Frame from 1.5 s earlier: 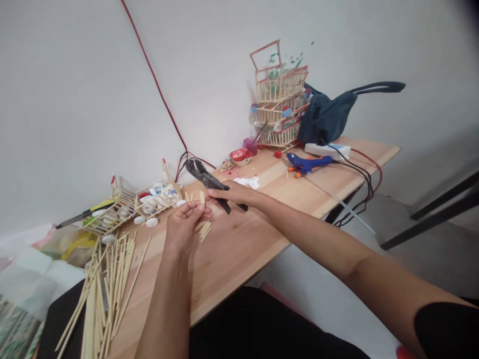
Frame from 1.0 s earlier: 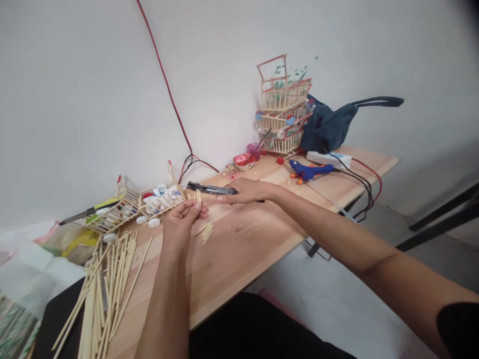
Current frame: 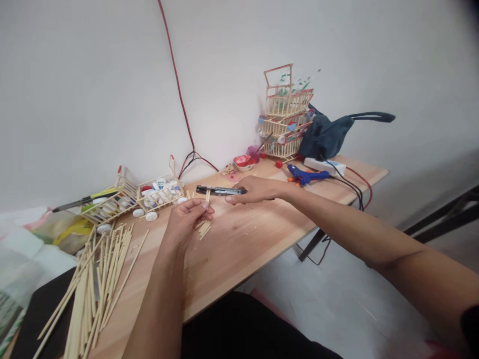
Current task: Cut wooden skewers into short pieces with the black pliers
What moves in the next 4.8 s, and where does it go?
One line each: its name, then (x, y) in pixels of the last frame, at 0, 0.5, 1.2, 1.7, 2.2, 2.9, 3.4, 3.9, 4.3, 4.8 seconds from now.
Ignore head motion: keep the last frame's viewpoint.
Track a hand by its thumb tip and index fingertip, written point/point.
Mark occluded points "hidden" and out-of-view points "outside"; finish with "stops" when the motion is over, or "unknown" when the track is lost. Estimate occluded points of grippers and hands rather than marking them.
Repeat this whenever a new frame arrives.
black pliers: (226, 190) (226, 193) (232, 197) (232, 198) (231, 198) (230, 199) (236, 183) (221, 181) (226, 182) (220, 187)
short wooden skewer pieces: (207, 197) (209, 199) (215, 203) (216, 203) (214, 204) (214, 205) (213, 200) (218, 204) (213, 202) (200, 197)
left hand: (210, 204)/(209, 206) (211, 205)/(210, 207) (218, 207)/(215, 207) (219, 207)/(217, 207) (219, 207)/(217, 206) (218, 207)/(216, 208) (216, 206)/(214, 205) (220, 208)/(219, 208) (217, 206)/(212, 200) (206, 199)/(207, 196)
right hand: (227, 202)/(241, 203) (226, 203)/(244, 203) (230, 207)/(245, 204) (231, 208)/(244, 206) (230, 207)/(242, 203) (228, 208)/(241, 205) (230, 189)/(235, 201) (218, 195)/(229, 201) (222, 196)/(227, 201) (208, 197)/(211, 205)

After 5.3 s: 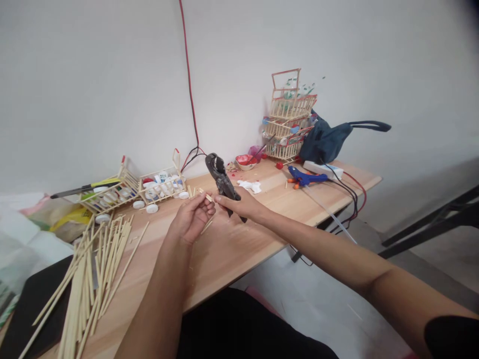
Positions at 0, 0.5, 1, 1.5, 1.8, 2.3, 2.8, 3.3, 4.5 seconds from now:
black pliers: (224, 183) (221, 188) (223, 181) (214, 185) (230, 176) (232, 173) (233, 170) (231, 170) (231, 178)
short wooden skewer pieces: (210, 198) (212, 200) (213, 198) (219, 206) (226, 200) (226, 196) (222, 191) (221, 191) (225, 195)
left hand: (209, 193)/(209, 196) (212, 195)/(214, 198) (219, 201)/(214, 213) (223, 207)/(219, 215) (230, 209)/(229, 209) (227, 203)/(228, 208) (223, 198)/(223, 199) (222, 198)/(223, 199) (223, 201)/(225, 207)
right hand: (215, 198)/(218, 203) (215, 204)/(211, 197) (220, 198)/(220, 199) (218, 201)/(220, 201) (225, 191)/(230, 194) (224, 187)/(231, 192) (222, 181)/(228, 187) (221, 182)/(227, 187) (218, 190)/(226, 194)

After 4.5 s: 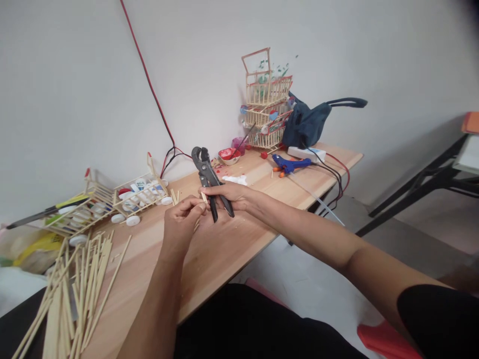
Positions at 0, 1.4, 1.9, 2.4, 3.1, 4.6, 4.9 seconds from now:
black pliers: (209, 178) (211, 172) (213, 175) (210, 172) (199, 179) (218, 192) (219, 193)
right hand: (196, 193)/(205, 197) (199, 188)/(207, 191) (200, 190)/(207, 195) (199, 188)/(207, 193) (202, 195)/(204, 196) (216, 205)/(238, 209) (216, 205)/(237, 208)

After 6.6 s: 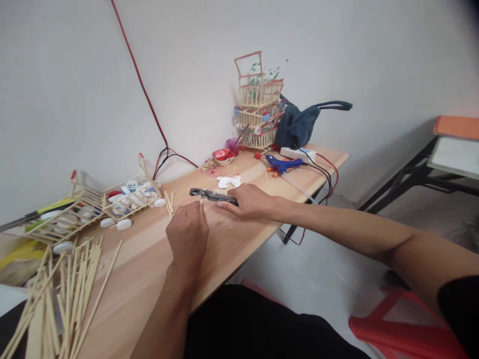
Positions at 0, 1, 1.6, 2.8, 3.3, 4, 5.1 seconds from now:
black pliers: (217, 196) (213, 197) (224, 187) (215, 194) (211, 195) (211, 199) (211, 195)
short wooden skewer pieces: (201, 200) (198, 200) (206, 192) (188, 197) (190, 198) (194, 202) (189, 202)
left hand: (201, 206)/(201, 208) (198, 206)/(198, 204) (185, 213)/(188, 218) (195, 203)/(199, 203) (196, 202)/(199, 201) (197, 205)/(201, 216) (197, 203)/(199, 208)
right hand: (217, 206)/(234, 205) (212, 206)/(229, 204) (221, 195)/(236, 196) (208, 192)/(222, 212) (207, 198)/(224, 214) (208, 210)/(228, 214) (214, 208)/(224, 195)

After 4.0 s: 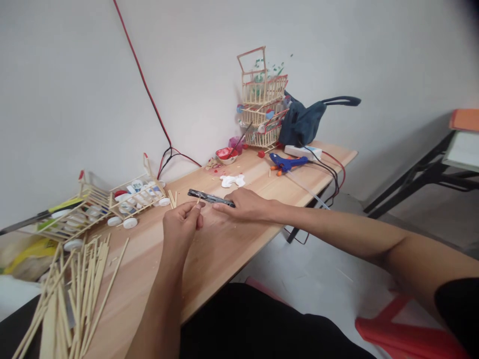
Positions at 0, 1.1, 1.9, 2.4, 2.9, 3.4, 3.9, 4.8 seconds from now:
black pliers: (215, 198) (215, 194) (213, 195) (215, 197) (216, 197) (220, 187) (210, 195) (211, 182)
left hand: (201, 204)/(205, 216) (201, 202)/(202, 207) (201, 202)/(202, 209) (203, 202)/(205, 208) (204, 203)/(206, 205) (201, 201)/(205, 198) (198, 199)/(199, 202) (184, 220)/(184, 225)
right hand: (212, 209)/(231, 213) (217, 207)/(228, 194) (215, 208)/(226, 194) (216, 208)/(229, 206) (216, 208)/(233, 208) (214, 182)/(229, 205) (207, 201)/(232, 211) (207, 167)/(210, 190)

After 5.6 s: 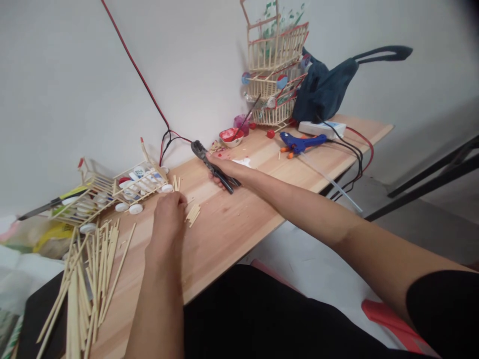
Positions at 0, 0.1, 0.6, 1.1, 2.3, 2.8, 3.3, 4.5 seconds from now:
single short skewer piece: hidden hidden (188, 210) (188, 210) (182, 199) (183, 200) hidden hidden

